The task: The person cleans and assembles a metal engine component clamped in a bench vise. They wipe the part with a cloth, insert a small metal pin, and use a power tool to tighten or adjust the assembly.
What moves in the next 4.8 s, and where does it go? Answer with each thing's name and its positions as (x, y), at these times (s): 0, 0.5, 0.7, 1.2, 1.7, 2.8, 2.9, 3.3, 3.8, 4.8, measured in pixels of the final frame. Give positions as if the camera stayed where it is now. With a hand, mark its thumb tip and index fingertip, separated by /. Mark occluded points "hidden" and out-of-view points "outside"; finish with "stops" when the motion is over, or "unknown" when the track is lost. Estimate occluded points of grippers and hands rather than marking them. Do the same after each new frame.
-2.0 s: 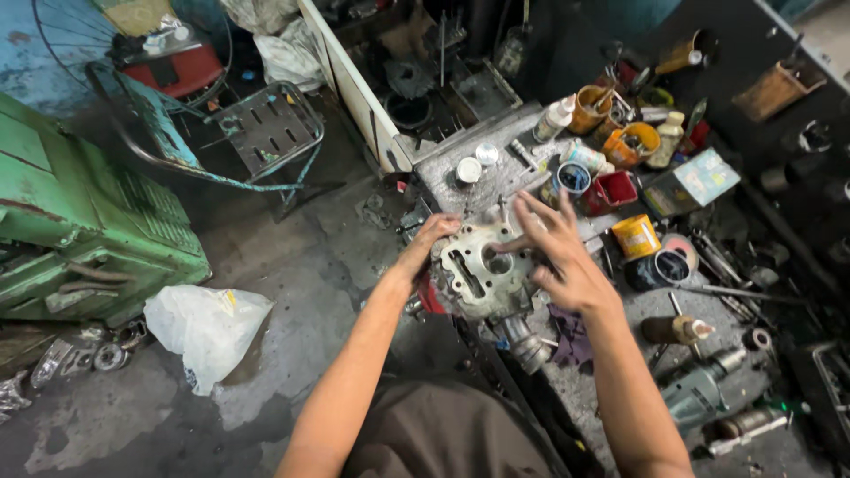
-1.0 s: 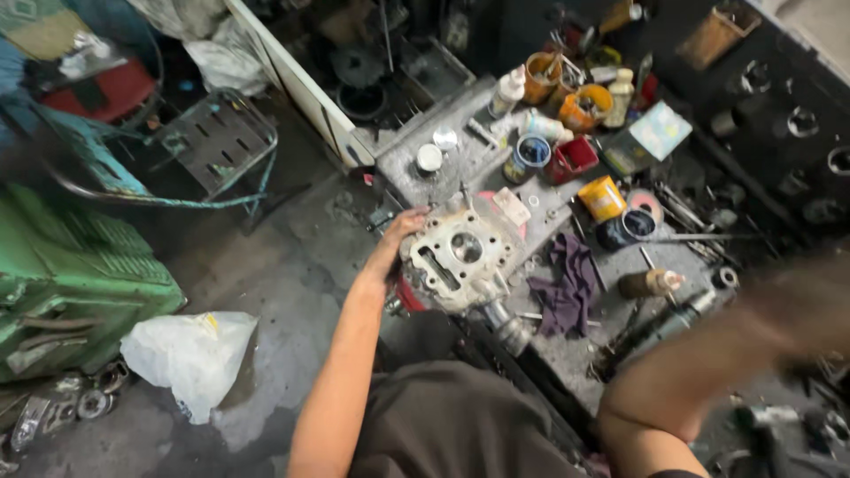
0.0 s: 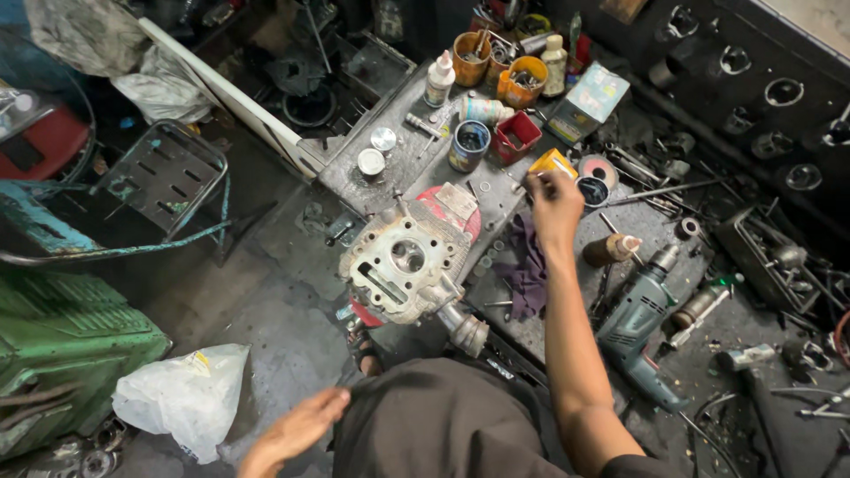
metal engine valve: (539, 185) (491, 313) (513, 307) (576, 291) (605, 305) (577, 298) (573, 298) (568, 306) (554, 309) (359, 315)
purple cloth rag: (525, 270) (525, 270) (525, 270) (536, 267) (577, 276) (530, 275) (529, 282) (554, 281) (534, 291) (534, 272)
left hand: (344, 402)/(352, 403) (460, 342)/(479, 308) (462, 345)/(495, 333) (561, 317)/(575, 314) (627, 336)/(629, 330) (600, 331)/(608, 328) (593, 336)/(603, 331) (576, 350)/(592, 344) (564, 366)/(576, 352) (365, 333)/(350, 337)
right hand: (531, 174)/(538, 173) (505, 315)/(504, 293) (544, 267)/(556, 252) (588, 265)/(576, 250) (609, 306)/(596, 290) (584, 304)/(577, 292) (582, 307)/(578, 301) (578, 321)/(581, 316) (569, 323)/(572, 317) (501, 157)/(499, 145)

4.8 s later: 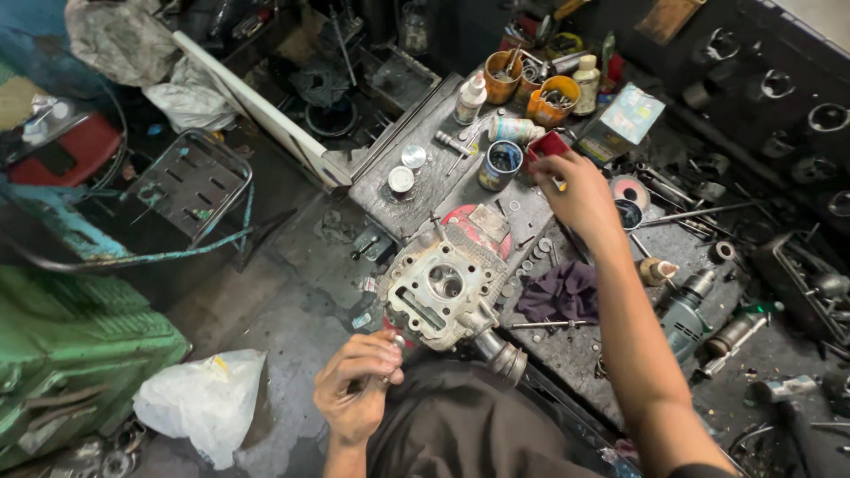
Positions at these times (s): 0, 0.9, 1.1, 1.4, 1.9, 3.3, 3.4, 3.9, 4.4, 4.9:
metal engine valve: (396, 343) (357, 317) (362, 327) (366, 353) (388, 357) (397, 352) (397, 350) (396, 351) stops
left hand: (401, 361)/(388, 365) (359, 331)/(342, 330) (363, 339)/(346, 339) (369, 364)/(353, 364) (390, 376)/(377, 374) (401, 365)/(389, 361) (401, 364)/(389, 360) (403, 362)/(393, 359) stops
right hand: (536, 180)/(533, 168) (605, 233)/(618, 228) (596, 232)/(611, 228) (595, 221)/(621, 215) (593, 214)/(606, 209) (601, 224)/(637, 199) (599, 224)/(625, 212) (602, 222)/(629, 209) (611, 240)/(613, 225) (596, 230)/(634, 212)

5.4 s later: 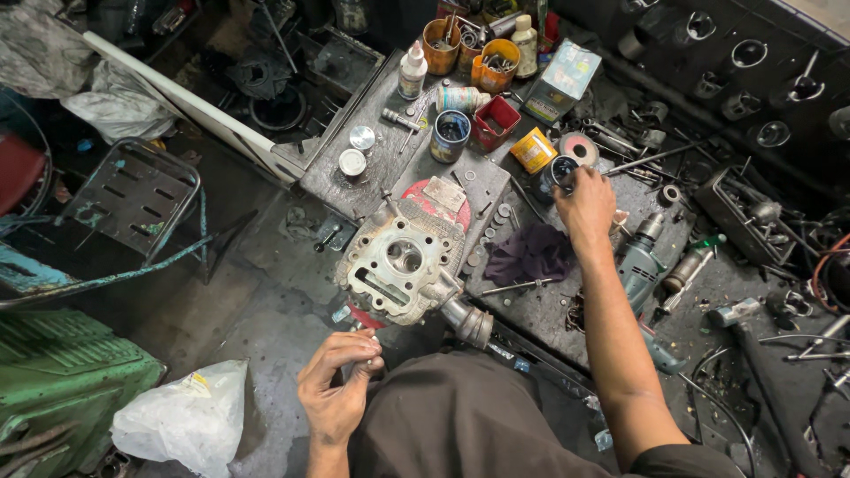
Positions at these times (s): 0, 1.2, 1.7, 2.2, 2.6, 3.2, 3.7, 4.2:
metal engine valve: (372, 340) hidden (467, 294) (452, 288) (444, 280) (444, 277) (471, 297) (461, 296)
left hand: (380, 353)/(371, 351) (363, 336)/(364, 345) (459, 320)/(452, 320) (448, 311)/(443, 319) (446, 305)/(429, 316) (442, 305)/(409, 311) (470, 328)/(436, 331) (457, 329)/(424, 329)
right hand: (556, 191)/(569, 183) (605, 210)/(525, 193) (545, 283)/(469, 259) (510, 325)/(471, 257) (464, 329)/(465, 256) (458, 299)/(446, 262) (472, 352)/(476, 260) (476, 311)/(460, 272)

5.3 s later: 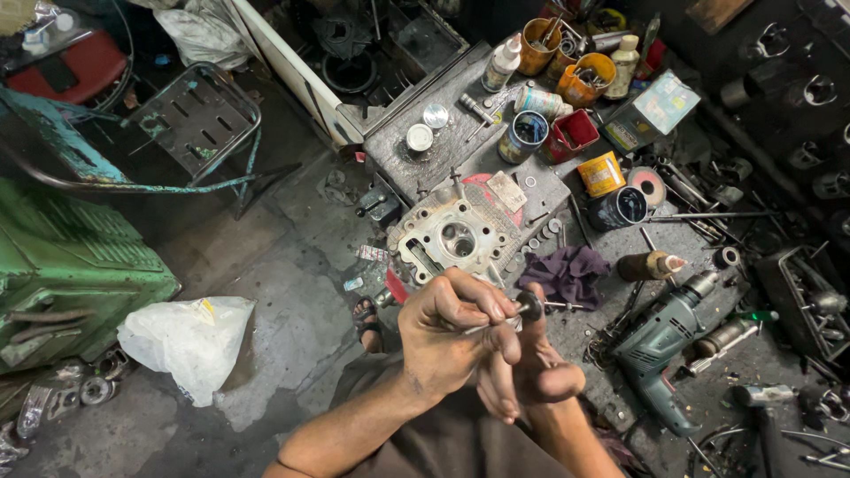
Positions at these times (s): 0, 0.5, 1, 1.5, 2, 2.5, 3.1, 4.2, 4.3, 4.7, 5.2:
metal engine valve: (527, 307) (423, 311) (348, 280) (462, 247) (476, 223) (480, 213) (475, 198) (459, 238) stops
left hand: (507, 325)/(471, 324) (393, 336)/(400, 350) (330, 332)/(314, 324) (444, 319)/(436, 334) (349, 264)/(340, 279) (400, 280)/(385, 274) (379, 278)/(377, 262) (382, 309)/(382, 299) (371, 316)/(371, 306) (362, 335)/(361, 326) (362, 342)/(361, 332)
right hand: (556, 390)/(538, 292) (549, 304)/(554, 265) (503, 233)/(525, 219) (473, 257)/(498, 246) (476, 255)/(487, 233) (481, 241)/(494, 220) (480, 227)/(486, 198) (501, 262)/(465, 244) (510, 241)/(470, 233) (470, 143)/(420, 139) (462, 142)/(417, 142)

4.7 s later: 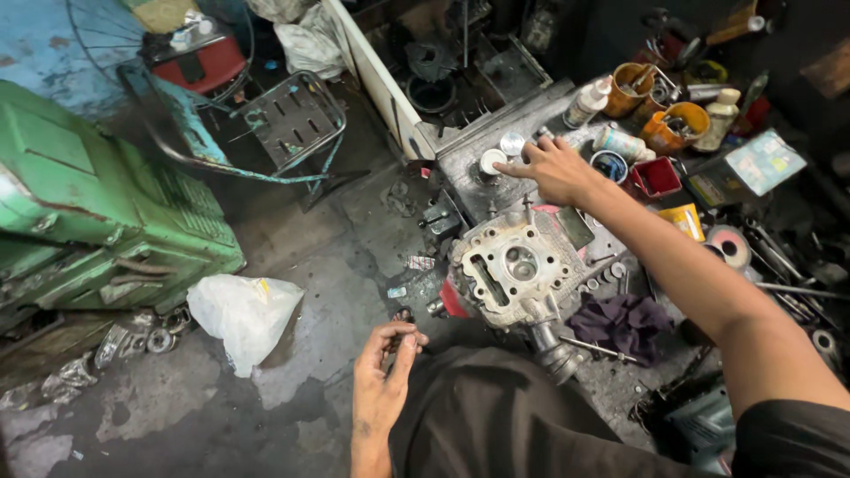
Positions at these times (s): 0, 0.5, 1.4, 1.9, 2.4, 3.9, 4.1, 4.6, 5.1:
purple cloth rag: (620, 327) (620, 327) (620, 327) (620, 327) (620, 327) (620, 327) (620, 327) (631, 316) (755, 300)
left hand: (411, 341)/(411, 333) (409, 348)/(410, 338) (452, 342)/(454, 333) (481, 325)/(484, 317) (462, 326)/(464, 318) (454, 333)/(456, 327) (437, 328)/(440, 321) (463, 343)/(470, 337) (461, 343)/(465, 339)
right hand: (545, 175)/(495, 165) (535, 174)/(491, 168) (538, 309)/(530, 263) (543, 322)/(550, 297) (596, 335)/(607, 313) (540, 348)/(559, 323) (641, 316)/(655, 303) (624, 339)/(634, 334) (717, 341)/(749, 338)

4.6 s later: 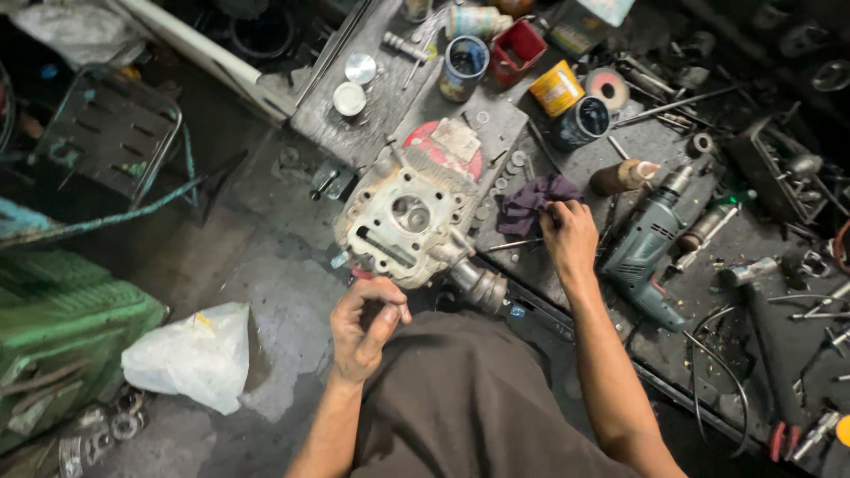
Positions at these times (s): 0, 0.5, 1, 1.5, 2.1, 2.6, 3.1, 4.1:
purple cloth rag: (535, 206) (634, 154) (586, 157) stops
left hand: (392, 308)/(395, 300) (387, 313)/(390, 308) (376, 311)/(379, 306) (383, 323)/(384, 320) (439, 288)/(396, 208) (427, 296)/(429, 221) (425, 296)/(418, 265) (421, 284)/(416, 214)
right hand: (544, 216)/(551, 207) (618, 186)/(641, 171) (545, 215)/(552, 199) (529, 134)/(538, 132) (496, 229)/(494, 216) (437, 257)/(434, 240) (439, 254)/(435, 239) (426, 239)/(422, 223)

